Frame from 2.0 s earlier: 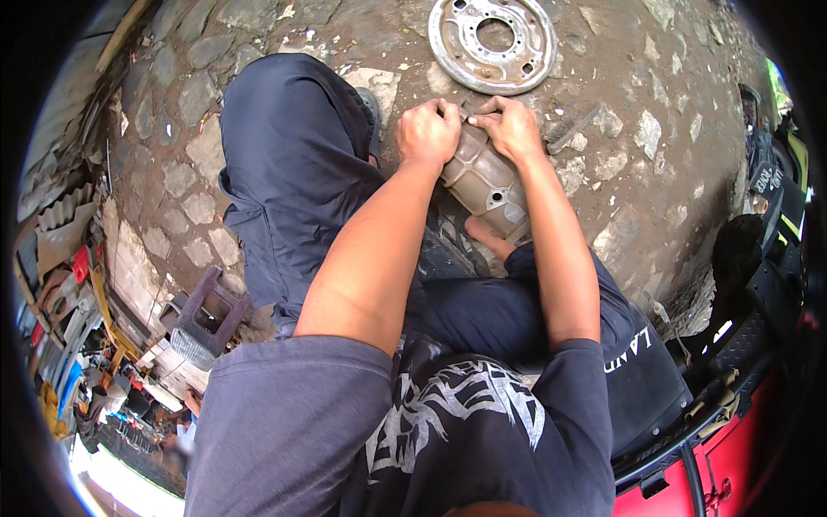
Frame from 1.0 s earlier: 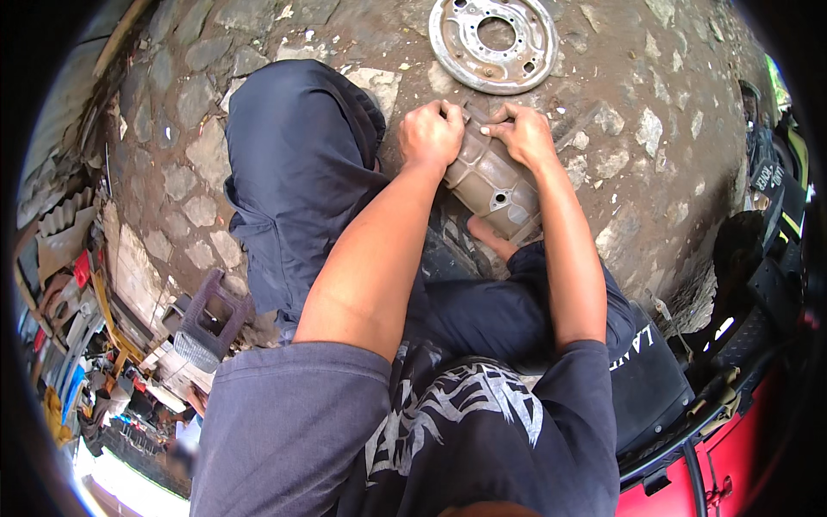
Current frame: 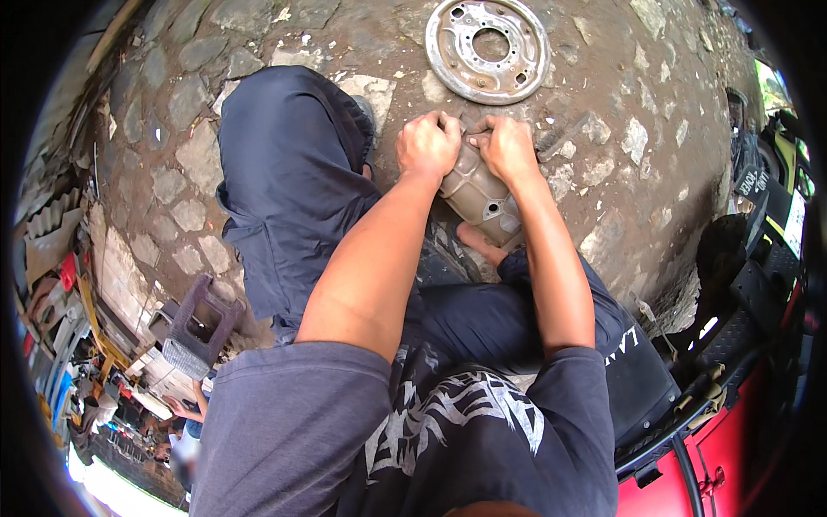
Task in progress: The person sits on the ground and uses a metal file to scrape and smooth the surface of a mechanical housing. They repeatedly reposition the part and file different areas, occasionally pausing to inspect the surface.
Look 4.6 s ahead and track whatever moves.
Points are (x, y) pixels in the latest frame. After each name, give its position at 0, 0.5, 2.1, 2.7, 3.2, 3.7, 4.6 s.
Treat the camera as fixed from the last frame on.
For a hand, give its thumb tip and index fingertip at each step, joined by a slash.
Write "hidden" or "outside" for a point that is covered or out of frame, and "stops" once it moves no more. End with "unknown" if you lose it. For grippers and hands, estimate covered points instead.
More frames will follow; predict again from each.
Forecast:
small piece of brown sandpaper: (472, 132) (478, 136) (563, 172) (557, 181) (545, 123) (536, 132) (477, 117)
long file-like wire brush: (563, 138) (563, 138) (563, 138) (563, 138) (563, 138) (563, 138) (537, 135)
left hand: (447, 114)/(440, 123) (446, 115)/(441, 123) (443, 118)/(433, 124) (440, 114)/(431, 122) (455, 108)/(445, 97) (543, 120)/(538, 120) (483, 93)/(474, 102)
right hand: (473, 138)/(482, 129) (475, 144)/(479, 134) (559, 179)/(562, 169) (558, 182)/(557, 168) (542, 134)/(554, 118) (572, 147)/(575, 123) (538, 144)/(556, 130)

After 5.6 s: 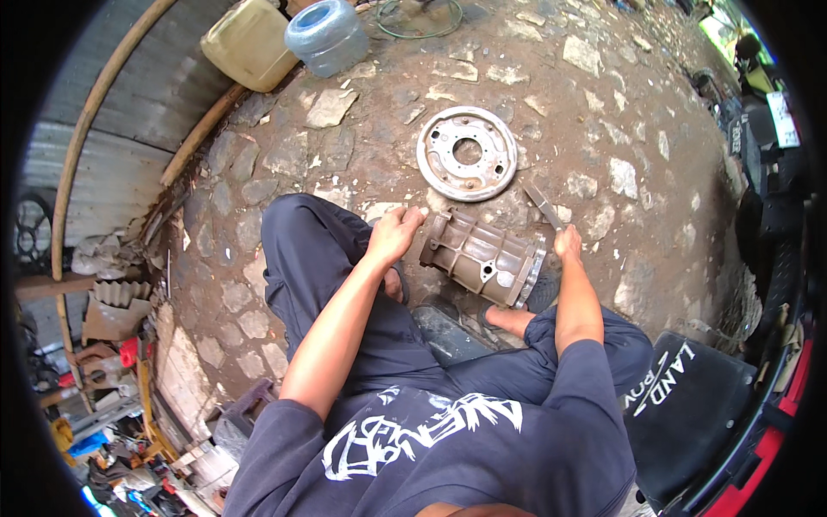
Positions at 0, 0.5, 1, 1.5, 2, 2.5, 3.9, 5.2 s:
ribbed metal housing: (481, 256) (495, 258) (508, 257) (508, 254) (508, 258) (508, 256) (501, 256) (501, 254)
long file-like wire brush: (545, 209) (541, 216) (461, 253) (467, 258) (463, 257) (461, 250) (468, 224) (466, 242)
left hand: (425, 212)/(412, 220) (444, 209)/(436, 211) (456, 208)/(455, 210) (456, 206)/(457, 213) (458, 207)/(458, 211) (457, 209)/(456, 213) stops
right hand: (558, 227)/(566, 228) (535, 239)/(553, 218) (462, 280)/(478, 252) (468, 289)/(483, 259) (471, 289)/(477, 255) (462, 285)/(475, 253) (467, 246)/(484, 219) (465, 271)/(485, 244)

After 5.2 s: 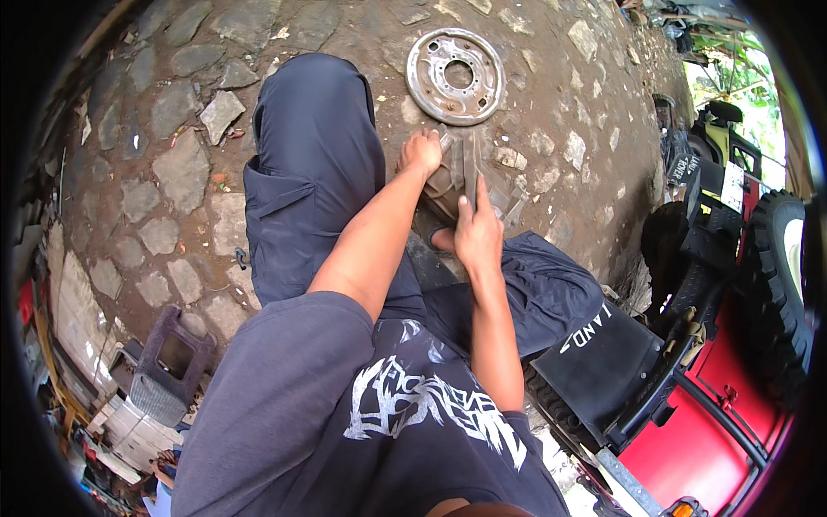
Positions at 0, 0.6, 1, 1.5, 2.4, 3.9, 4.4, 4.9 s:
long file-like wire brush: (470, 171) (486, 159) (474, 143) (487, 150) (480, 148) (487, 152) (496, 161) (494, 156)
left hand: (433, 129)/(424, 129) (431, 131)/(421, 137) (432, 132)/(423, 135) (429, 131)/(420, 134) (427, 128)/(419, 132) (418, 131)/(409, 139) (420, 128)/(411, 131) (422, 127)/(413, 131)
right hand: (468, 201)/(488, 179) (494, 174)/(500, 160) (479, 159)/(486, 145) (500, 163)/(496, 150) (494, 166)/(492, 147) (496, 163)/(489, 150) (512, 174)/(505, 159) (510, 169)/(503, 156)

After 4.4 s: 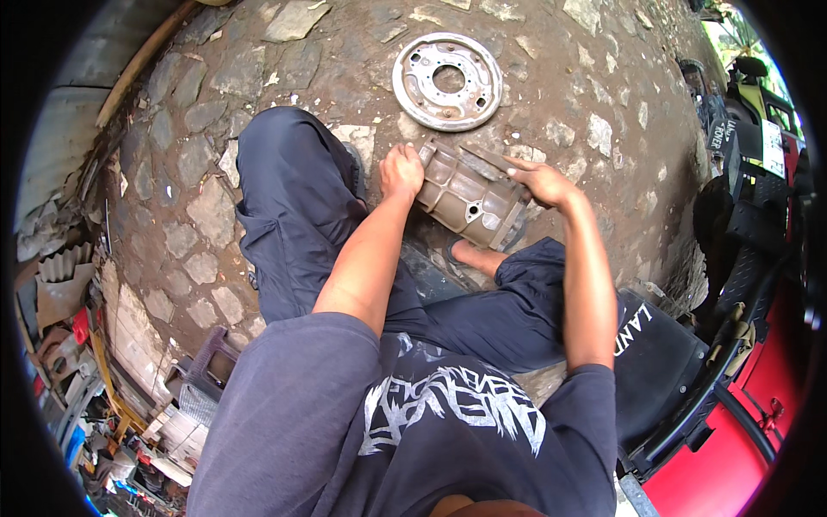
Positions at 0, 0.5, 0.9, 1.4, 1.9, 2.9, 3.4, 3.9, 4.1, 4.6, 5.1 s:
long file-like wire brush: (494, 162) (492, 156) (512, 166) (505, 165) (506, 175) (505, 175) (494, 168) (477, 151) (491, 163) (487, 153) (476, 149)
right hand: (511, 172)/(505, 157) (510, 167)/(504, 155) (523, 171)/(519, 158) (512, 173)/(514, 159) (508, 180)/(513, 164) (509, 185)/(512, 165) (508, 181)/(505, 161) (487, 162)/(487, 143) (502, 171)/(502, 152) (501, 162)/(496, 145) (487, 159)/(485, 141)

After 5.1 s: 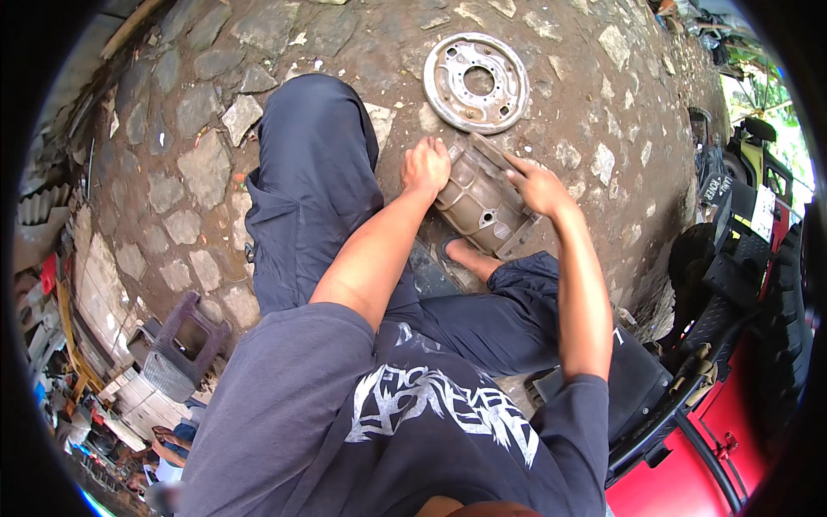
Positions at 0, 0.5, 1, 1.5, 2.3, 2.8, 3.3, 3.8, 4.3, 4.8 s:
long file-like wire brush: (498, 158) (498, 155) (491, 148) (481, 145) (481, 139) (489, 145) (474, 135) (470, 134) (462, 128) (464, 128)
right hand: (508, 170)/(506, 151) (506, 164)/(504, 147) (505, 160)/(501, 147) (494, 157)/(492, 143) (490, 145)/(487, 136) (499, 152)/(495, 143) (481, 146)/(481, 131) (485, 148)/(482, 132) (476, 141)/(474, 126) (475, 143)/(475, 124)

